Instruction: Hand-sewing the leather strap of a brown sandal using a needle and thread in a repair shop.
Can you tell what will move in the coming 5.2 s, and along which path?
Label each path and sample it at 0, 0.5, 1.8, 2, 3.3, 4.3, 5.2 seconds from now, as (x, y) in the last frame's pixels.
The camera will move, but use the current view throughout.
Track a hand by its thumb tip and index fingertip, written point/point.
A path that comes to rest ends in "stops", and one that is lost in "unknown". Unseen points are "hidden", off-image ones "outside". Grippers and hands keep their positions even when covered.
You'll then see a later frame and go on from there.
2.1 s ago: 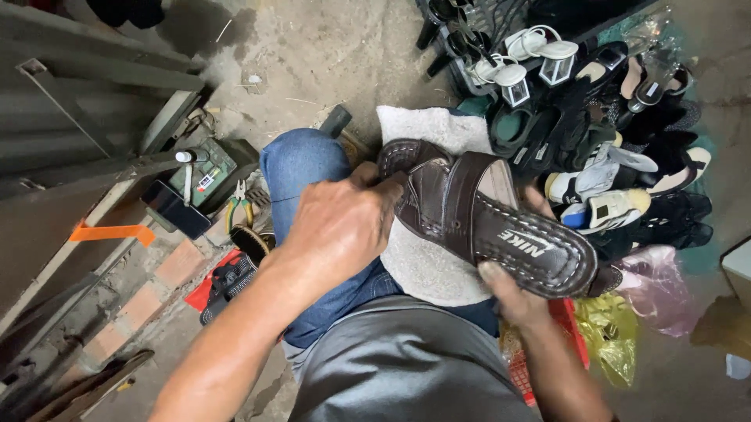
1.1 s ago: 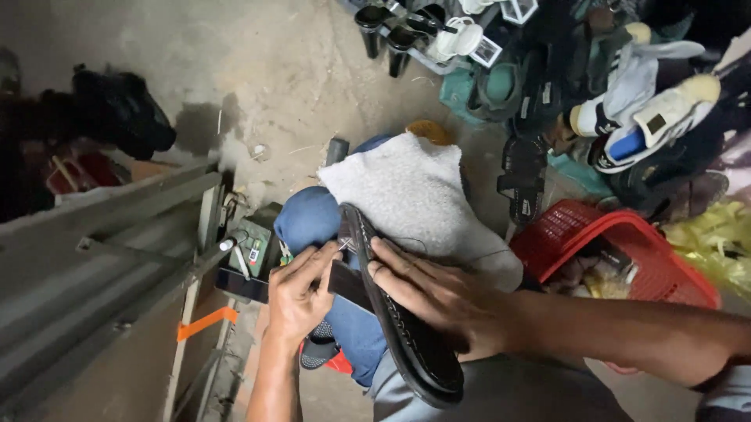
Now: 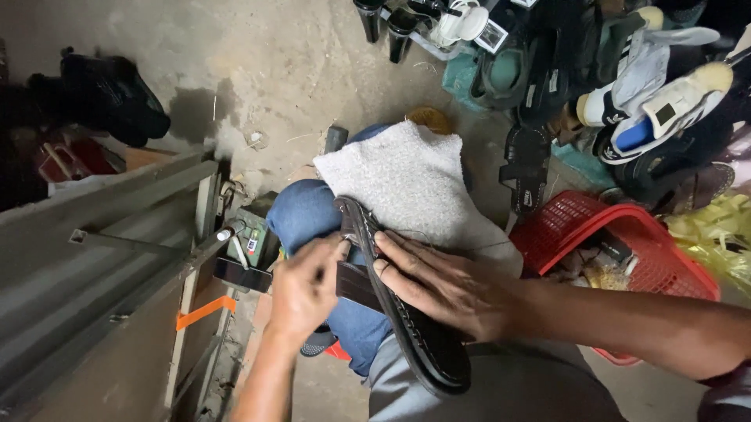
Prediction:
brown leather sandal: (399, 298) (394, 310) (373, 296) (377, 295) (382, 289) (373, 301) (377, 297)
sewing awl needle: (346, 239) hidden hidden hidden (309, 288) (310, 290) (305, 279)
dark sewing thread: (469, 247) (469, 247) hidden hidden hidden (388, 206) (393, 200)
left hand: (346, 253)/(347, 238) (345, 261)/(351, 259) (332, 255)/(336, 256) (339, 253)/(339, 253) (334, 279)/(312, 300) (320, 289)/(314, 302) (328, 263)/(319, 250)
right hand: (428, 299)/(382, 272) (403, 322)/(370, 294) (397, 284)/(395, 283) (399, 265)/(385, 264) (367, 216)/(346, 226) (326, 273)/(321, 266) (325, 261)/(330, 256)

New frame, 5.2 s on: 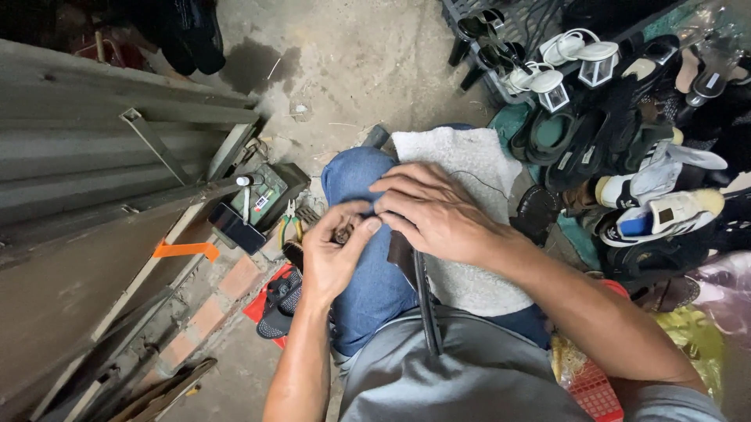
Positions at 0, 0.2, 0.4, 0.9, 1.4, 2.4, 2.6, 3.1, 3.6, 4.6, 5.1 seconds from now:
brown leather sandal: (418, 265) (419, 265) (419, 264) (426, 263) (417, 268) (414, 255) (414, 255) (416, 267) (434, 255) (448, 242) (449, 244)
sewing awl needle: (347, 231) (346, 233) (351, 234) (378, 247) (365, 276) (352, 240) (348, 238) hidden hidden hidden (404, 218)
dark sewing thread: (475, 178) (476, 179) (476, 178) (363, 204) (360, 211) (376, 204) (430, 210) (414, 222) (452, 216) (471, 219) (493, 209)
left hand: (376, 223)/(370, 209) (375, 220)/(378, 218) (374, 233)/(378, 227) (398, 239)/(392, 258) (384, 257)/(382, 282) (377, 232)/(378, 246) (370, 229)/(377, 233) (400, 240)/(407, 217) (393, 228)/(402, 183) (459, 273)/(469, 251) (408, 220)/(400, 182)
right hand: (380, 218)/(384, 215) (381, 217)/(387, 214) (383, 218)/(389, 215) (408, 226)/(405, 185) (382, 227)/(380, 193) (467, 256)/(470, 253) (454, 230)/(447, 216) (406, 236)/(403, 220) (463, 205)/(458, 203) (476, 218)/(475, 215) (472, 254)/(481, 264)

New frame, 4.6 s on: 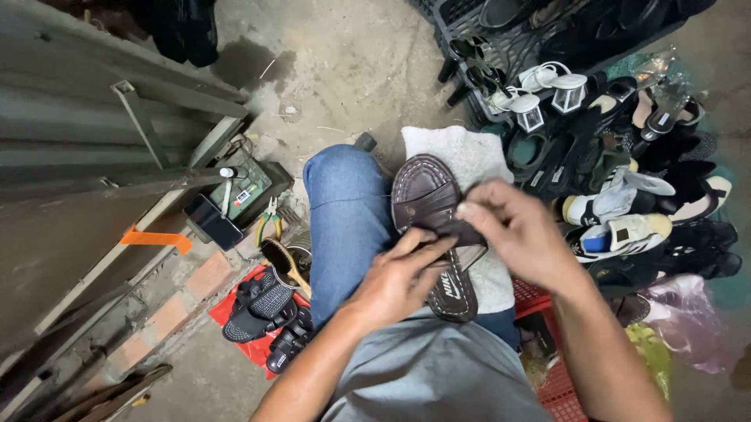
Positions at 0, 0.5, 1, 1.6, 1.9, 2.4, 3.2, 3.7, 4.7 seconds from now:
brown leather sandal: (434, 234) (435, 237) (428, 238) (418, 239) (418, 240) (431, 231) (424, 247) (406, 253) (410, 255)
sewing awl needle: hidden (393, 209) (371, 212) (369, 223) (367, 225) (397, 256) hidden hidden (365, 259)
dark sewing thread: (458, 213) (478, 205) hidden hidden hidden hidden (471, 219) (350, 242) (464, 205)
left hand: (444, 264)/(454, 243) (398, 211)/(392, 175) (373, 215)/(393, 198) (385, 229)/(401, 223) (381, 236)/(395, 226) (414, 251)/(425, 238) (278, 301)/(284, 283) (204, 312)/(194, 297) (378, 253)/(394, 238)
right hand: (463, 211)/(461, 210) (457, 246)/(465, 256) (436, 247)/(438, 243) (416, 237)/(423, 241) (414, 237)/(416, 236) (420, 272)/(420, 264) (431, 282)/(442, 217) (398, 291)/(405, 225) (553, 222)/(559, 253)

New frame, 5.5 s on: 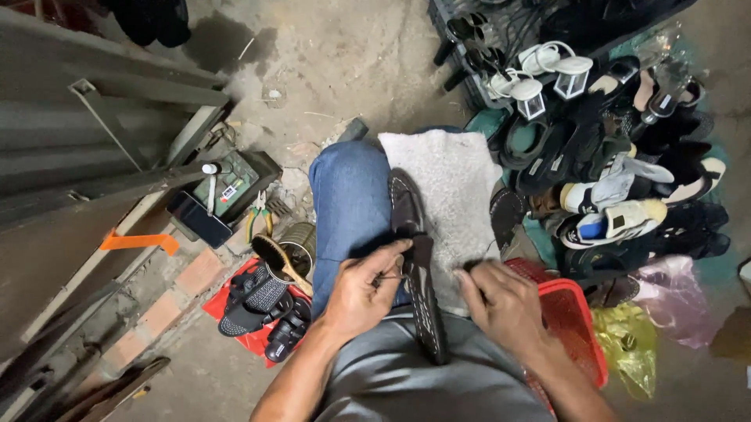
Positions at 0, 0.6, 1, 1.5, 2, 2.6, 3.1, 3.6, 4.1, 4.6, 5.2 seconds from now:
brown leather sandal: (419, 264) (475, 258) (489, 254) (490, 265) (503, 251) (514, 253) (515, 252) (518, 247) (521, 247) (521, 247) (448, 288)
sewing awl needle: (381, 278) (426, 277) (425, 263) (425, 247) (424, 231) (433, 224) (437, 226) (444, 226) (445, 223) (448, 220) (407, 229)
dark sewing thread: (479, 258) hidden hidden hidden hidden hidden hidden (359, 239) (359, 239) (359, 239) (433, 241)
left hand: (391, 271)/(407, 245) (434, 266)/(446, 230) (376, 264)/(380, 238) (417, 272)/(430, 245) (408, 262)/(419, 233) (423, 250)/(434, 229) (424, 254)/(441, 241) (432, 259)/(450, 237) (431, 257)/(451, 234) (434, 257)/(452, 233) (390, 263)/(404, 238)
right hand: (459, 275)/(466, 285) (461, 305)/(493, 246) (503, 285)/(505, 277) (500, 296)/(515, 254) (510, 285)/(515, 284) (522, 284)/(527, 274) (522, 291)/(525, 281) (525, 283)/(529, 274) (528, 281)/(532, 272) (525, 281)/(529, 268) (432, 298)/(442, 255)

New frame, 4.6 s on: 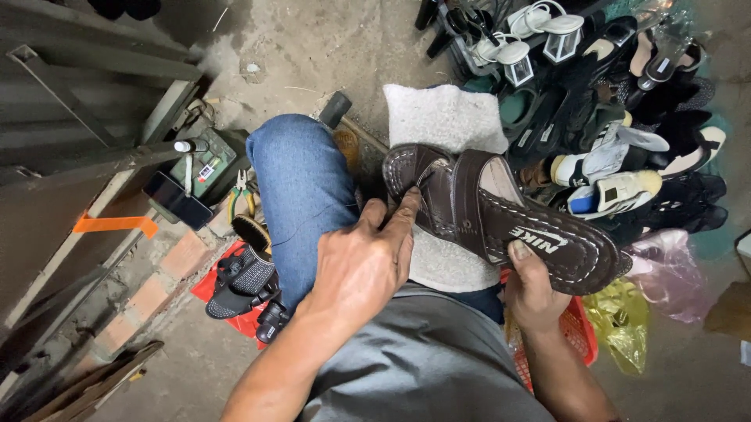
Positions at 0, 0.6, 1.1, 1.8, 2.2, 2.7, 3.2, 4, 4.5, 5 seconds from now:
brown leather sandal: (499, 218) (419, 261) (371, 263) (387, 245) (391, 243) (391, 246) (359, 256) (370, 258) stops
sewing awl needle: (417, 189) (375, 199) (337, 199) hidden hidden hidden hidden hidden hidden hidden
dark sewing thread: (323, 209) (402, 210) (461, 211) (439, 203) (442, 203) (441, 203) (395, 231) (423, 171) (435, 209) (378, 197)
left hand: (402, 228)/(422, 203) (358, 236)/(372, 209) (333, 225)/(342, 214) (356, 207)/(370, 189) (361, 202)/(375, 185) (362, 208)/(372, 187) (314, 216)/(330, 204) (353, 202)/(345, 207) (355, 201)/(344, 216) (353, 202)/(342, 217)
right hand: (506, 255)/(511, 241) (402, 272)/(411, 226) (399, 264)/(360, 236) (413, 245)/(387, 211) (410, 239)/(392, 206) (418, 245)/(392, 212) (377, 255)/(345, 247) (458, 183)/(454, 165) (437, 242)/(422, 242) (385, 204)/(374, 191)

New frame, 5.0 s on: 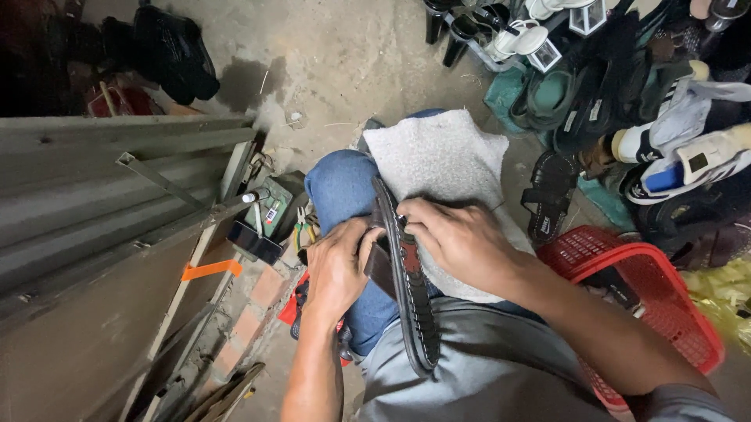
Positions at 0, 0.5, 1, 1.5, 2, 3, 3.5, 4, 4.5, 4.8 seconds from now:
brown leather sandal: (405, 275) (408, 267) (403, 274) (408, 274) (409, 270) (408, 269) (405, 274) (404, 274) (418, 264) (414, 267)
sewing awl needle: hidden hidden hidden hidden hidden (345, 251) (341, 250) (336, 250) (356, 265) (369, 273)
dark sewing thread: (402, 219) hidden hidden hidden hidden (368, 230) (358, 236) stops
left hand: (380, 228)/(374, 242) (389, 227)/(373, 237) (375, 237)/(357, 251) (369, 244)/(358, 253) (382, 234)/(365, 242) (357, 248)/(348, 263) (351, 248)/(346, 259) (364, 241)/(353, 223) (391, 249)/(392, 269) (390, 255)/(383, 270)
right hand: (410, 224)/(398, 214) (447, 213)/(384, 195) (412, 217)/(369, 225) (407, 216)/(363, 224) (411, 213)/(393, 213) (459, 243)/(425, 233) (359, 235)/(361, 229) (361, 226)/(369, 226) (390, 219)/(382, 217) (392, 220)/(386, 218)

